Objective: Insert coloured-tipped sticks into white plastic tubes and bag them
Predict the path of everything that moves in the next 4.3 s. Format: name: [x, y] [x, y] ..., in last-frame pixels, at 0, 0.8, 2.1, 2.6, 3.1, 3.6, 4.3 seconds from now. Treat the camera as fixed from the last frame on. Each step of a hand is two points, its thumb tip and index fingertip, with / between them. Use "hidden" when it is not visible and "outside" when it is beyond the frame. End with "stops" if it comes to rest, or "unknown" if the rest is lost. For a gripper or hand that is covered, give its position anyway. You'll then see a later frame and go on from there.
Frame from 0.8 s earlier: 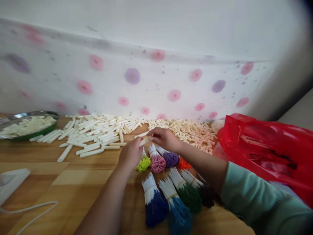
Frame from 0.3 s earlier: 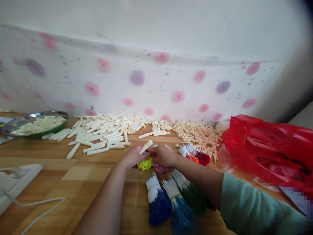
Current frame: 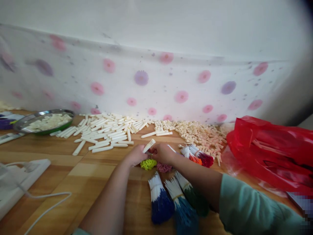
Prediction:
white slotted plastic tube: [149, 146] [196, 222] hidden hidden outside [140, 140] [143, 144]
right hand: [150, 154]/[151, 152] outside/[181, 225] unknown

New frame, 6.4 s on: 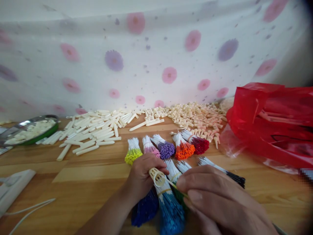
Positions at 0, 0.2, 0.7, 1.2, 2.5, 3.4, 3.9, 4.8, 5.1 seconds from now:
white slotted plastic tube: [156, 176] [156, 174] [162, 166] [164, 163] [144, 141] [147, 147] [147, 147] [151, 162] [150, 160]
yellow-tipped stick: hidden [176, 182] [181, 167] [174, 164] hidden hidden hidden hidden hidden
left hand: [167, 168]/[167, 170] [165, 166]/[167, 169] [169, 177]/[166, 162] [164, 168]/[163, 159] [144, 147]/[143, 145] [143, 150]/[145, 155] [144, 150]/[145, 154] [160, 166]/[159, 172] [163, 165]/[163, 172]

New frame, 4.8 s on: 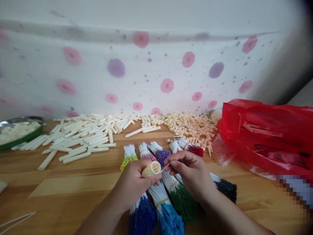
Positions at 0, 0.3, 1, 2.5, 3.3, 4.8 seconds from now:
white slotted plastic tube: [151, 170] [150, 167] [152, 182] [161, 170] [141, 152] [153, 166]
pink-tipped stick: [165, 168] [167, 166] hidden [172, 170] hidden hidden
left hand: [161, 174]/[159, 179] [164, 172]/[163, 180] [166, 177]/[164, 177] [162, 173]/[162, 165] [141, 154]/[142, 153] [164, 167]/[162, 172]

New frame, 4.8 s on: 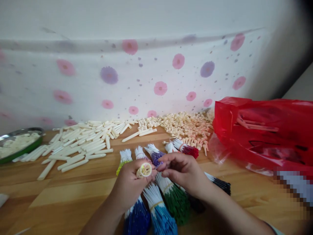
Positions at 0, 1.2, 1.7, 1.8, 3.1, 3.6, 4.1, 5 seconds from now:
white slotted plastic tube: [144, 171] [148, 181] [153, 175] [153, 174] [156, 162] [153, 157] [156, 166] [190, 184]
purple-tipped stick: [157, 166] hidden [164, 177] [161, 174] [158, 162] hidden hidden hidden
left hand: [155, 171]/[153, 176] [163, 177]/[160, 179] [159, 182]/[160, 169] [155, 181]/[160, 166] [155, 165]/[151, 161] [150, 161]/[150, 158] [148, 167]/[154, 166] [187, 186]/[184, 178]

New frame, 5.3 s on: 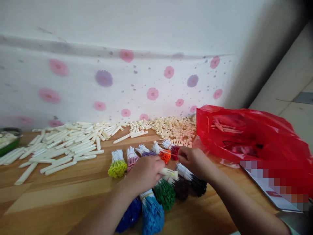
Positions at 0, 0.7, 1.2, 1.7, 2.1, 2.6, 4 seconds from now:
white slotted plastic tube: [168, 173] [139, 169] [140, 167] [144, 176] [146, 175] [148, 168] [151, 168]
orange-tipped stick: [171, 153] [151, 161] [165, 158] [162, 165] [158, 171] [154, 165] hidden
left hand: [160, 172]/[162, 172] [149, 167]/[149, 172] [148, 167]/[151, 161] [150, 172]/[153, 170] [152, 173]/[152, 174] [149, 171]/[151, 159] [149, 165]/[153, 165]
right hand: [179, 156]/[179, 160] [155, 164]/[151, 160] [171, 170]/[168, 163] unknown

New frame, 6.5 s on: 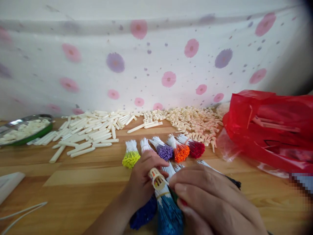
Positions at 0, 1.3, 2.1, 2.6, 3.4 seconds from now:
white slotted plastic tube: [156, 178] [159, 158] [159, 158] [137, 149] [134, 207]
red-tipped stick: [174, 190] [161, 158] [161, 158] hidden hidden
left hand: [167, 171]/[170, 169] [156, 160]/[154, 156] [156, 159]/[154, 154] [143, 151]/[141, 155] [139, 218]/[142, 194]
right hand: [176, 206]/[171, 198] [167, 156]/[166, 162] [169, 157]/[168, 163] [170, 170]/[165, 169] [148, 211]/[138, 207]

